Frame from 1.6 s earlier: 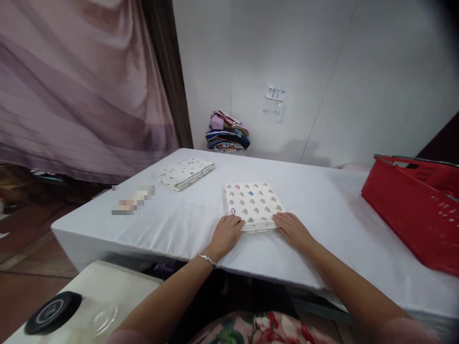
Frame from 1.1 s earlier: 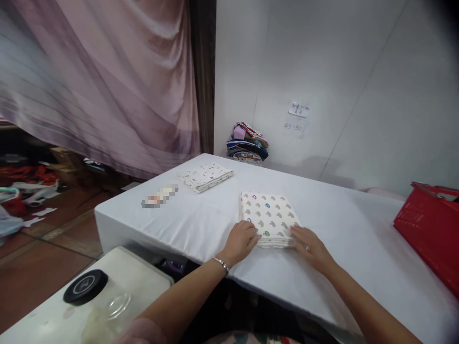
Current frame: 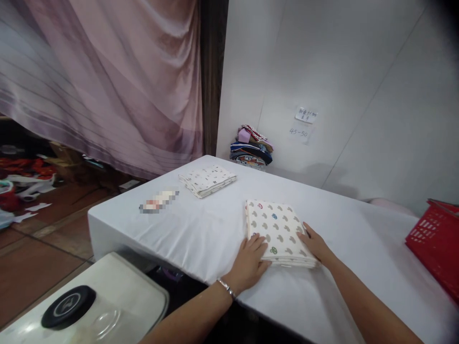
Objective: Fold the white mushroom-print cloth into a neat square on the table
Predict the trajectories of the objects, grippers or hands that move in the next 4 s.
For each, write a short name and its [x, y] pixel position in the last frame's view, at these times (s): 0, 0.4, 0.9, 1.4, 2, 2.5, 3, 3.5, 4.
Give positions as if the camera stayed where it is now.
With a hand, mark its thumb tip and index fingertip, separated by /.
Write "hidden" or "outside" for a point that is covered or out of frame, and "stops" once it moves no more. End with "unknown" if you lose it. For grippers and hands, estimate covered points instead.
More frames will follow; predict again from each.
white mushroom-print cloth: [277, 229] [278, 230] [266, 232] [289, 232] [309, 242] [286, 232] [288, 234] [293, 232] [295, 233]
left hand: [268, 263]/[269, 246] [293, 280]/[296, 249] [283, 253]/[293, 232] [310, 215]/[305, 200] [270, 198]/[269, 203] [260, 217]/[256, 220] [260, 233]/[255, 225] [265, 240]/[268, 241] [269, 239]/[271, 244]

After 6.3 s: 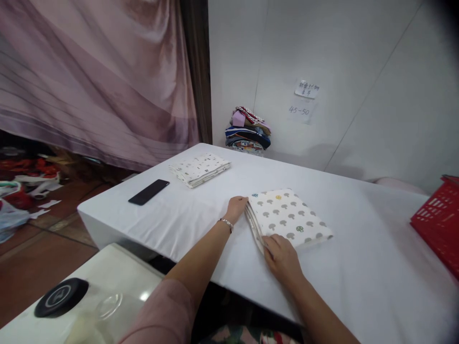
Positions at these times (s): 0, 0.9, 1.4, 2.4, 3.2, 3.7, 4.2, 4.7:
white mushroom-print cloth: [287, 218] [287, 218] [286, 221] [279, 209] stops
left hand: [248, 199]/[248, 204] [247, 206]/[254, 208] [253, 198]/[252, 199] [261, 223]/[264, 220] [263, 219]/[264, 222] [259, 222]/[267, 222] [265, 221]/[266, 225] [264, 224]/[266, 227]
right hand: [268, 247]/[262, 242] [267, 241]/[265, 240] [308, 249]/[310, 249] [295, 233]/[291, 232] [298, 235]/[292, 231] [298, 239]/[290, 232] [294, 233]/[288, 232] [299, 238]/[293, 239]

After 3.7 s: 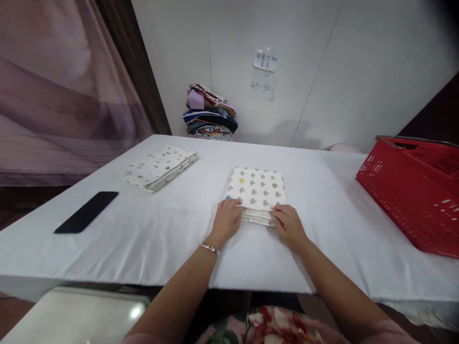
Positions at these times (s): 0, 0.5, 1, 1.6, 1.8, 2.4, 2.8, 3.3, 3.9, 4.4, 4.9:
left hand: [238, 213]/[246, 210] [244, 210]/[246, 213] [243, 213]/[246, 215] [242, 212]/[245, 215] [243, 212]/[247, 212] [245, 215]/[247, 213] [242, 211]/[246, 209] [259, 218]/[261, 217] [262, 215]/[262, 216] [264, 216]/[262, 217] [235, 216]/[245, 212]

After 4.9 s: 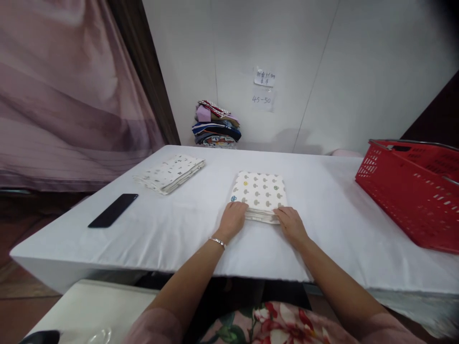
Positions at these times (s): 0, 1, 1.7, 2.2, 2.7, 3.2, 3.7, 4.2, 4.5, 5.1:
left hand: [240, 213]/[248, 210] [233, 209]/[232, 213] [230, 212]/[232, 212] [229, 212]/[231, 210] [227, 210]/[230, 207] [226, 210]/[228, 209] [239, 209]/[240, 210] [248, 209]/[250, 203] [247, 211]/[249, 205] [251, 195]/[249, 201]
right hand: [280, 216]/[272, 212] [278, 216]/[271, 211] [277, 216]/[271, 211] [277, 216]/[270, 211] [276, 216]/[270, 213] [275, 217]/[269, 214] [276, 216]/[269, 213] [277, 219]/[268, 214] [277, 215]/[269, 211] [264, 196]/[267, 189]

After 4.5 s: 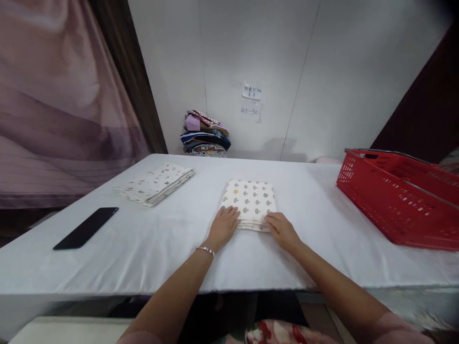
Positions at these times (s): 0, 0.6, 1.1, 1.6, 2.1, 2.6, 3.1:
left hand: [238, 220]/[241, 214] [242, 204]/[240, 210] [240, 202]/[237, 194] [238, 200]/[235, 193] [231, 204]/[225, 203] [233, 207]/[226, 205] [233, 210]/[226, 205]
right hand: [268, 222]/[261, 219] [255, 204]/[257, 197] [257, 192]/[262, 186] [263, 197]/[267, 190] [269, 207]/[269, 195] [234, 192]/[235, 183] [230, 194]/[231, 187]

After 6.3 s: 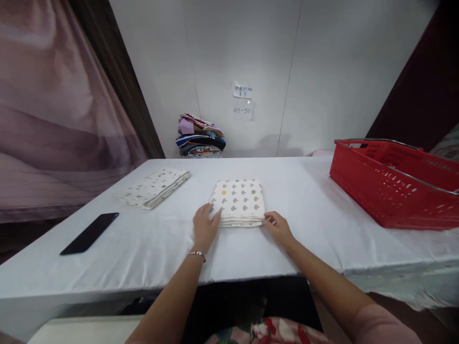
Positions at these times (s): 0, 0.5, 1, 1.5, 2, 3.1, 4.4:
left hand: [219, 212]/[215, 205] [258, 217]/[262, 216] [253, 216]/[256, 214] [246, 215]/[250, 213] [247, 218]/[249, 214] [247, 217]/[249, 220] [222, 210]/[220, 203]
right hand: [265, 220]/[263, 217] [264, 220]/[263, 218] [265, 219]/[264, 219] [265, 218]/[264, 218] [264, 219]/[261, 214] [264, 219]/[260, 215] [259, 202]/[262, 207]

